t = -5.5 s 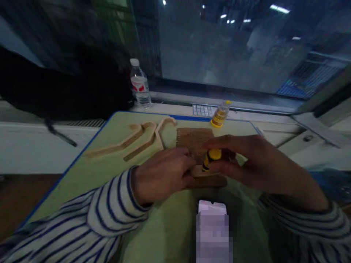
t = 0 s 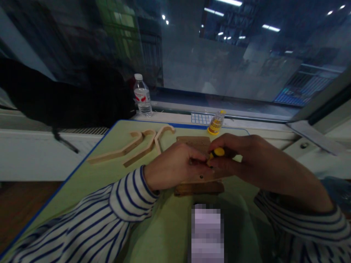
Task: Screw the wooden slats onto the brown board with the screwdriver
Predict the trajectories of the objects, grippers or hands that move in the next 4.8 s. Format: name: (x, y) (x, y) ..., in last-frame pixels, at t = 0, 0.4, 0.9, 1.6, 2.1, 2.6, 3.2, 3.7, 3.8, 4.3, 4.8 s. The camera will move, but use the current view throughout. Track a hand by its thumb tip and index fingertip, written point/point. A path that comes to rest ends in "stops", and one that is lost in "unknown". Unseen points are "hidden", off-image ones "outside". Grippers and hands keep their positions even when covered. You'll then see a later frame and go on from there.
yellow and black screwdriver: (214, 156) (213, 158) (211, 158) (212, 158) (211, 158) (210, 161) (209, 162) stops
right hand: (214, 162)/(210, 156) (212, 164)/(208, 156) (211, 164)/(207, 157) (210, 167)/(206, 160) (208, 169)/(205, 161) (215, 168)/(206, 164) (216, 166)/(205, 164) (215, 166)/(208, 163) (215, 166)/(208, 162) (214, 165)/(207, 162) (214, 166)/(207, 168)

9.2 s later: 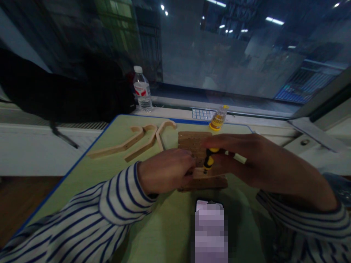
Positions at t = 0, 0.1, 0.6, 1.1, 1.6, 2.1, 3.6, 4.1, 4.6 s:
right hand: (218, 160)/(200, 153) (220, 159)/(200, 152) (220, 159)/(204, 158) (216, 160)/(206, 153) (211, 165)/(199, 157) (216, 162)/(200, 156) (222, 160)/(204, 157) (223, 160)/(210, 155) (220, 161)/(211, 155)

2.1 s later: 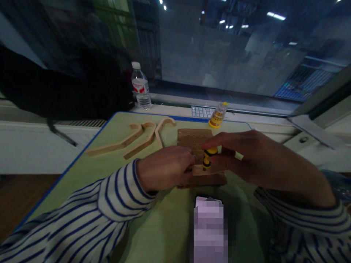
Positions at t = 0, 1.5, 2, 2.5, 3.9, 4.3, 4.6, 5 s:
left hand: (193, 172)/(191, 174) (191, 172)/(190, 175) (192, 171)/(190, 175) (192, 171)/(189, 175) (205, 170)/(203, 171) (215, 165)/(206, 167) (214, 167)/(210, 168) (213, 165)/(206, 173)
right hand: (215, 159)/(199, 153) (221, 157)/(204, 153) (222, 157)/(209, 152) (219, 158)/(211, 152) (211, 162)/(208, 158) (214, 159)/(206, 151) (216, 160)/(203, 154) (214, 158)/(207, 156)

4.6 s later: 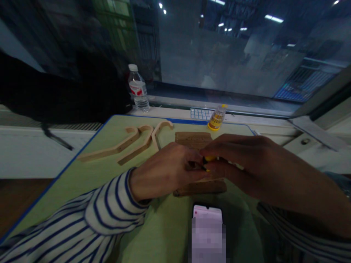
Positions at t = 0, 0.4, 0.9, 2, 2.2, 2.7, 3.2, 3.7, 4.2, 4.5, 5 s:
right hand: (214, 168)/(200, 162) (212, 166)/(205, 164) (217, 166)/(210, 163) (214, 165)/(210, 163) (216, 166)/(208, 162) (216, 166)/(203, 161) (214, 166)/(207, 162) (212, 167)/(204, 161) (216, 165)/(207, 163) (215, 165)/(208, 161) (213, 166)/(209, 161)

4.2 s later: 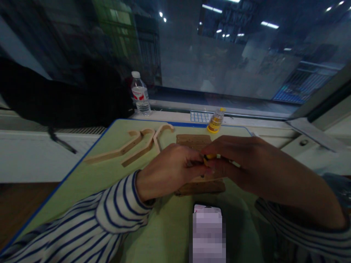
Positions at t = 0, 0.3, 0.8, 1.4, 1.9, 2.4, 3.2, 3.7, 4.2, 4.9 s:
left hand: (213, 170)/(210, 175) (212, 168)/(208, 177) (213, 172)/(209, 174) (212, 170)/(210, 173) (210, 172)/(210, 173) (192, 186)/(193, 184) (184, 183)/(189, 183) (184, 183)/(190, 181) (187, 182)/(188, 178) (184, 181)/(185, 181)
right hand: (214, 165)/(206, 163) (214, 165)/(207, 162) (212, 166)/(208, 161) (215, 165)/(204, 160) (212, 168)/(206, 164) (214, 168)/(208, 164) (215, 172)/(211, 170) (212, 169)/(215, 169) (215, 166)/(207, 163) (217, 168)/(212, 168)

